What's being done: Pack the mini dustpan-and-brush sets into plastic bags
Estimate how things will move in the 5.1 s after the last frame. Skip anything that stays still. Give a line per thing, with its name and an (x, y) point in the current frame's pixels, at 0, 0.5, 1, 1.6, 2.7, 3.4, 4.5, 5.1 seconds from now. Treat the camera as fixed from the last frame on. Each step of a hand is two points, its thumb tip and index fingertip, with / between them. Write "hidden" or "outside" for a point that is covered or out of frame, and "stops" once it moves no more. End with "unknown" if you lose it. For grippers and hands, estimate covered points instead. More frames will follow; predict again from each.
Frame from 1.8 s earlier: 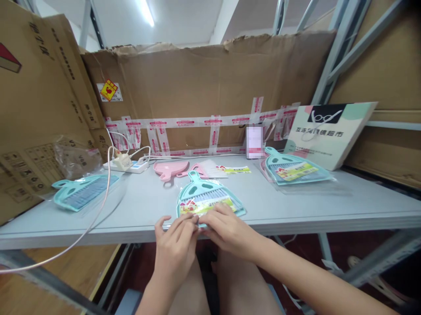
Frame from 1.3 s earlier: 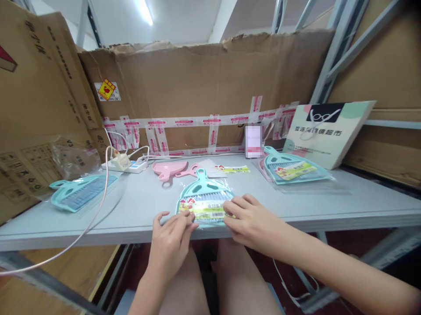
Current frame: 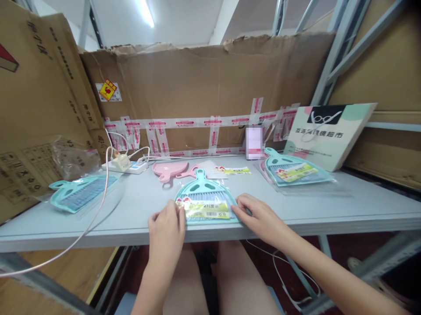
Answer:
teal dustpan: (204, 198) (196, 186) (272, 155) (284, 164) stops
teal brush: (203, 190) (195, 177) (269, 148) (282, 159) stops
pink dustpan: (170, 169) (170, 169) (170, 169) (168, 168) (169, 163) (196, 150) (172, 143) (178, 154)
pink brush with white bristles: (201, 168) (201, 168) (201, 168) (201, 168) (201, 168) hidden (196, 153) (207, 141)
yellow-green label card: (204, 210) (195, 202) (271, 164) (286, 172) (292, 169) stops
clear plastic bag: (205, 201) (197, 190) (271, 158) (284, 167) (288, 165) stops
left hand: (180, 209)/(179, 217) (171, 203)/(160, 203) (199, 164)/(195, 152) (184, 174)/(181, 173) (172, 171)/(173, 174) (187, 156)/(189, 162) (160, 140)/(161, 138) (166, 145)/(165, 142)
right hand: (234, 205)/(249, 215) (214, 195)/(232, 171) (295, 148)/(290, 146) (307, 161)/(312, 156) (307, 155)/(308, 156) (234, 150)/(232, 153) (201, 173)/(201, 169) (209, 160)/(213, 166)

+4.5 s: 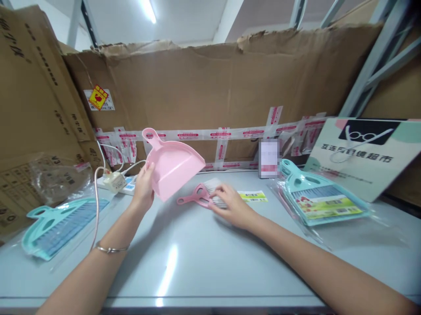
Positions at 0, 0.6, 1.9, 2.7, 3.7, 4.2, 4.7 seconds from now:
pink dustpan: (173, 166) (180, 179) (225, 223) (225, 230) (222, 232) (212, 222) (209, 211)
pink brush with white bristles: (204, 194) (221, 198) (220, 224) (220, 227) (219, 227) (210, 216) (206, 206)
yellow-green label card: (251, 196) (251, 196) (251, 196) (251, 196) (251, 196) (252, 207) hidden
left hand: (157, 164)/(159, 159) (165, 168)/(165, 162) (209, 198)/(212, 193) (209, 202)/(213, 206) (208, 201)/(211, 213) (200, 194)/(199, 206) (197, 190)/(200, 199)
right hand: (209, 206)/(209, 199) (220, 196)/(225, 203) (219, 187)/(213, 191) (215, 193)/(219, 196) (225, 180)/(224, 189) (250, 196)/(255, 184) unknown

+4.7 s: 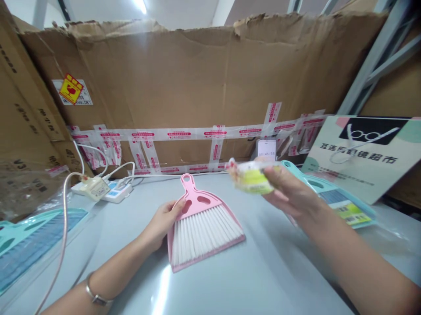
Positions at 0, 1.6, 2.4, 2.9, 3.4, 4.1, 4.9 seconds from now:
pink dustpan: (201, 225) (212, 204) (223, 194) (258, 194) (246, 208) (220, 223) (221, 211)
pink brush with white bristles: (199, 214) (205, 194) (214, 182) (249, 185) (236, 199) (212, 210) (213, 199)
yellow-green label card: hidden (212, 207) (223, 192) (267, 197) (252, 203) (223, 221) (220, 214)
clear plastic bag: (33, 192) (33, 192) outside (155, 253) (176, 218) (174, 208) (207, 186)

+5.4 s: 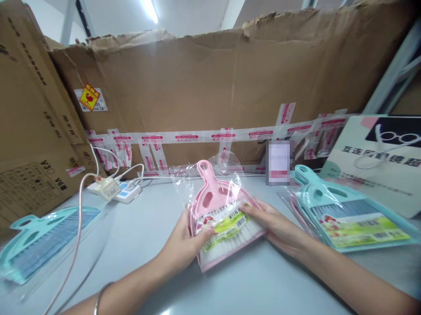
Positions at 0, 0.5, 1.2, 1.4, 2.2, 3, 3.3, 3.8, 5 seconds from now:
pink dustpan: (222, 220) (221, 223) (216, 210) (217, 209) (214, 205) (220, 220) (220, 231) (221, 232) (213, 208)
pink brush with white bristles: (218, 207) (217, 210) (212, 200) (213, 198) (213, 196) (219, 211) (219, 221) (218, 220) (209, 197)
yellow-green label card: (224, 226) (226, 228) (217, 207) (218, 205) (212, 205) (221, 225) (220, 234) (221, 233) (217, 212)
clear plastic bag: (214, 199) (217, 211) (214, 207) (215, 207) (214, 206) (221, 222) (221, 233) (221, 235) (218, 218)
left hand: (219, 226)/(206, 203) (212, 222)/(214, 215) (209, 221)/(212, 210) (208, 227)/(208, 207) (209, 220)/(199, 211) (209, 234)/(205, 248) (205, 248)/(199, 264) (195, 244)/(192, 245) (197, 210)/(194, 215)
right hand: (239, 206)/(235, 202) (238, 211)/(233, 209) (240, 211)/(239, 209) (240, 207)/(248, 217) (233, 240)/(226, 225) (254, 256)/(268, 257) (259, 260)/(279, 260) (252, 245)/(272, 246) (231, 216)/(239, 208)

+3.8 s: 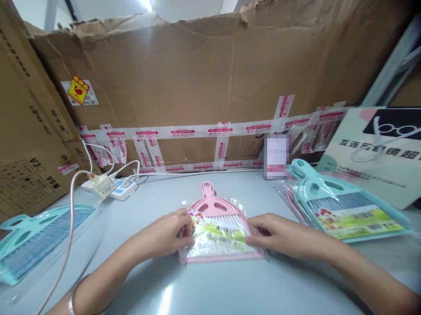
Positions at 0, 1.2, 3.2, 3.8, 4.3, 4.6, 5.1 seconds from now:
pink dustpan: (217, 227) (209, 204) (221, 198) (209, 207) (169, 197) (131, 197) (135, 208)
pink brush with white bristles: (214, 215) (205, 192) (214, 190) (204, 200) (193, 176) (188, 207) (196, 206)
yellow-green label card: (217, 228) (213, 207) (228, 198) (236, 203) (251, 220) stops
clear plastic bag: (217, 231) (213, 215) (11, 210) stops
left hand: (191, 240)/(188, 242) (192, 206)/(189, 211) (85, 152)/(83, 139) (187, 200)/(180, 182) (156, 182)/(147, 171) (155, 199)/(156, 205) (161, 247)/(155, 246)
right hand: (248, 240)/(268, 239) (227, 211)/(235, 203) (240, 202)/(242, 194) (219, 198)/(212, 185) (205, 184)/(198, 182) (195, 212)/(192, 215) (209, 209)/(197, 211)

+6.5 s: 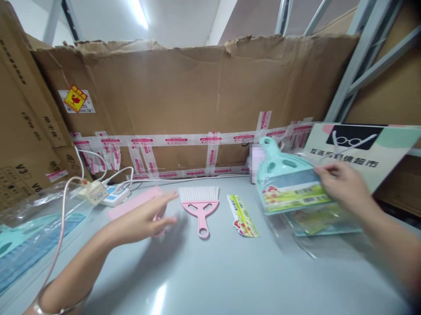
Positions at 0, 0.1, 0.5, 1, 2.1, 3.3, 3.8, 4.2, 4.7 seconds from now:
teal dustpan: (288, 180) (265, 181) (193, 188) (190, 188) (207, 185) (142, 179) (151, 201) (150, 206) (149, 208)
teal brush: (284, 173) (261, 173) (188, 183) (187, 184) (204, 181) (209, 174) (202, 189) (199, 197) (199, 197)
yellow-green label card: (293, 195) (271, 197) (206, 204) (210, 210) (244, 212) stops
clear plastic bag: (289, 191) (268, 192) (197, 197) (194, 193) (41, 176) (22, 200) stops
bagged teal dustpan-and-brush set: (322, 220) (322, 220) (322, 220) (322, 220) (322, 220) (322, 220) (322, 220) (322, 220) (289, 201)
left hand: (174, 220)/(180, 198) (178, 203)/(181, 183) (172, 189)/(165, 183) (172, 189)/(162, 191) (60, 173)/(17, 165) (144, 182)/(131, 175) (142, 215)/(150, 220) (135, 219)/(140, 225) (157, 187)/(163, 185)
right hand: (314, 170)/(318, 174) (287, 166)/(289, 170) (227, 178)/(230, 175) (221, 189)/(227, 186) (227, 184)/(234, 187) (212, 182)/(208, 180) unknown

